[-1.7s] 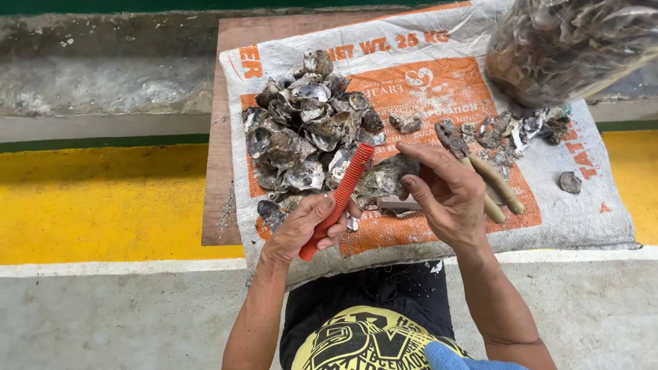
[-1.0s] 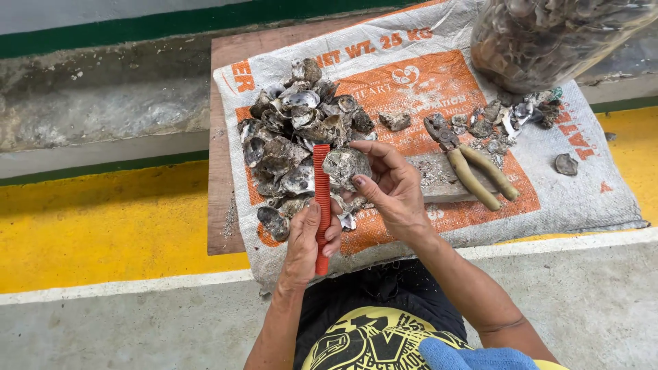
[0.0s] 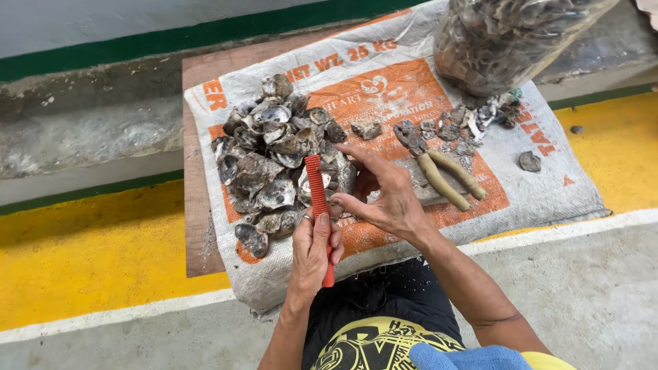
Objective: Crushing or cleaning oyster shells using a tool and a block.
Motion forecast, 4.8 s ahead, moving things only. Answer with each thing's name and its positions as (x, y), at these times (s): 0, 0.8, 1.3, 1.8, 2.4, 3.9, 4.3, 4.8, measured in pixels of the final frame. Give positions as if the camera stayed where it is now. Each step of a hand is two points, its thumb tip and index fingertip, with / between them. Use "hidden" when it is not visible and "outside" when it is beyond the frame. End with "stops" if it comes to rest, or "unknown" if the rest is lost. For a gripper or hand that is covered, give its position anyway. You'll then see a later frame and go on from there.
red ribbed hand tool: (320, 216) (300, 212) (318, 221) (323, 217) (315, 181) (403, 222) (387, 221) (414, 189)
large greenish-gray oyster shell: (339, 175) (422, 130) outside hidden hidden hidden hidden hidden
left hand: (322, 216)/(338, 219) (306, 215)/(316, 216) (333, 230)/(326, 224) (337, 228)/(332, 222) (327, 196)/(327, 192) (220, 173)/(221, 179) (206, 163)/(205, 169) (227, 146)/(218, 145)
right hand: (336, 203)/(342, 147) (409, 152)/(422, 100) (513, 5)/outside unknown

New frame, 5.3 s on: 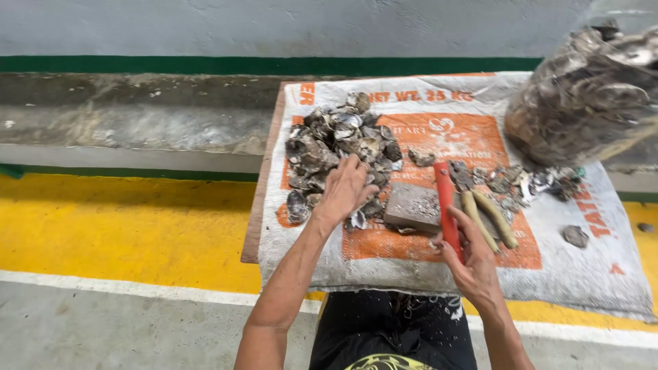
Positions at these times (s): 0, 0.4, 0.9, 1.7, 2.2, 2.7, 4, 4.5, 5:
red ribbed hand tool: (448, 211) (441, 205) (463, 201) (402, 201) (401, 187) (402, 191) (402, 193) stops
pliers with olive handles: (476, 206) (476, 206) (476, 206) (476, 206) (476, 206) (476, 206) (467, 195) (470, 200) (474, 196)
white-lined oyster shell: (368, 185) (369, 186) (425, 200) (434, 194) (434, 194) (428, 202) (440, 204) stops
left hand: (374, 187)/(365, 169) (353, 170)/(353, 161) (416, 184)/(415, 180) (397, 177)/(404, 182) (407, 182)/(405, 178) (409, 189)/(410, 182) (405, 194)/(393, 202) (402, 197)/(390, 214) (410, 195)/(398, 206)
right hand: (443, 242)/(453, 206) (440, 235)/(444, 203) (458, 242)/(463, 211) (414, 257)/(420, 224) (448, 232)/(447, 212) (441, 215)/(437, 198) (450, 216)/(459, 192) (474, 223)/(477, 193) (479, 230)/(485, 188)

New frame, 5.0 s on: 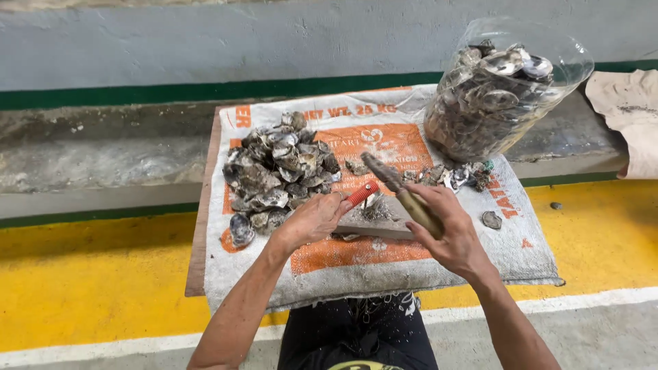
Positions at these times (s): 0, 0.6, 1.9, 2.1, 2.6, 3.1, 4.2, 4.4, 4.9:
red ribbed hand tool: (345, 203) (338, 208) (347, 214) (343, 216) (346, 208) (348, 205) (349, 216) (347, 222) (351, 211)
pliers with olive handles: (405, 196) (393, 205) (409, 215) (421, 239) (412, 240) (412, 236) (394, 206) (393, 211) (395, 203)
left hand: (350, 202)/(341, 214) (348, 211)/(334, 218) (347, 220)/(335, 223) (344, 223)/(337, 220) (344, 219)/(340, 213) (348, 216)/(345, 210) (351, 224)/(342, 218) (350, 226)/(344, 218) (350, 220)/(344, 216)
right hand: (411, 226)/(411, 188) (398, 236)/(387, 195) (411, 241)/(411, 196) (426, 260)/(422, 220) (416, 270)/(407, 229) (417, 267)/(410, 226) (399, 236)/(390, 192) (398, 238)/(390, 194) (404, 234)/(394, 187)

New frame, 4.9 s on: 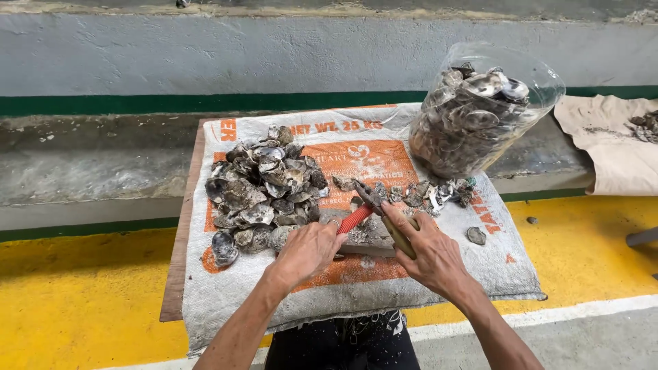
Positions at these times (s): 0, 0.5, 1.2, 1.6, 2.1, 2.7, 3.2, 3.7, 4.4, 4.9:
pliers with olive handles: (388, 219) (387, 212) (397, 199) (382, 210) (379, 210) (379, 213) (409, 197) (405, 194) (395, 217) (405, 212)
right hand: (397, 250)/(387, 204) (397, 249)/(386, 202) (400, 240)/(395, 195) (390, 243)/(373, 201) (390, 237)/(388, 193) (390, 242)/(376, 200) (398, 231)/(409, 184) (396, 231)/(405, 187) (386, 237)/(390, 203) (371, 216)/(368, 189)

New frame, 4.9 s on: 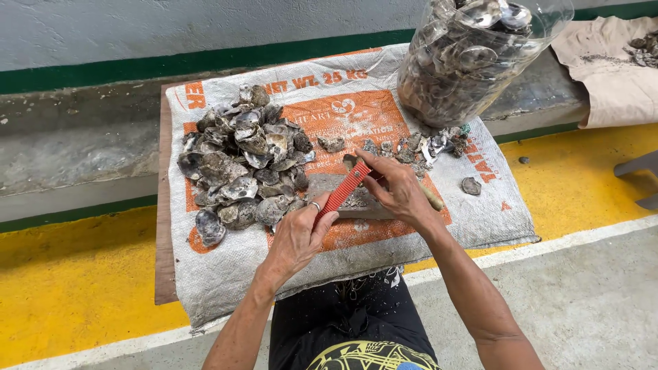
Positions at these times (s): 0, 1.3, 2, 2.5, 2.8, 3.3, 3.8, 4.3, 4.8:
red ribbed hand tool: (334, 199) (286, 201) (297, 205) (298, 209) (296, 206) (234, 154) (246, 127) (239, 130) (332, 146)
white-lined oyster shell: (361, 183) (354, 174) (356, 180) outside hidden hidden hidden hidden hidden
left hand: (335, 215)/(331, 191) (291, 217)/(292, 200) (299, 217)/(298, 203) (300, 223)/(300, 208) (298, 218)/(298, 206) (246, 160)/(238, 160) (255, 139)/(244, 120) (258, 131)/(243, 122) (335, 149)/(336, 135)
right hand: (362, 180)/(357, 151) (361, 176)/(350, 165) (364, 174)/(351, 164) outside (410, 122)/(399, 99) (379, 198)/(381, 166) (383, 197)/(386, 165) stops

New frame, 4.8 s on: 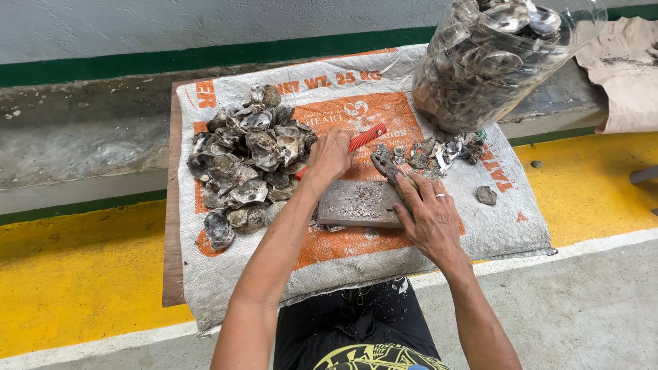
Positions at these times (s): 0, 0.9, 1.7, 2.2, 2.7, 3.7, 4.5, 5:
red ribbed hand tool: (341, 150) (327, 195) (329, 185) (309, 172) (326, 179) (340, 201) (324, 181) (334, 174)
pliers with olive handles: (401, 183) (401, 183) (401, 189) (395, 212) (422, 189) (424, 178) (415, 203) (414, 159)
gray rectangular block: (364, 203) (364, 203) (364, 203) (364, 203) (364, 203) (371, 192) stops
small gray-brown oyster shell: (344, 147) (356, 198) (343, 188) (327, 169) (340, 177) (353, 182) (353, 189) (353, 189)
left hand: (345, 154)/(346, 139) (344, 211)/(339, 193) (341, 191)/(333, 190) (323, 177)/(317, 176) (336, 184)/(327, 182) (351, 202)/(348, 189) (335, 180)/(333, 180) (348, 171)/(333, 186)
right hand: (395, 207)/(400, 174) (396, 206)/(400, 174) (401, 207)/(401, 178) (402, 237)/(391, 210) (422, 208)/(424, 184) (426, 193)/(427, 169) (425, 222)/(418, 188) (415, 190)/(417, 143)

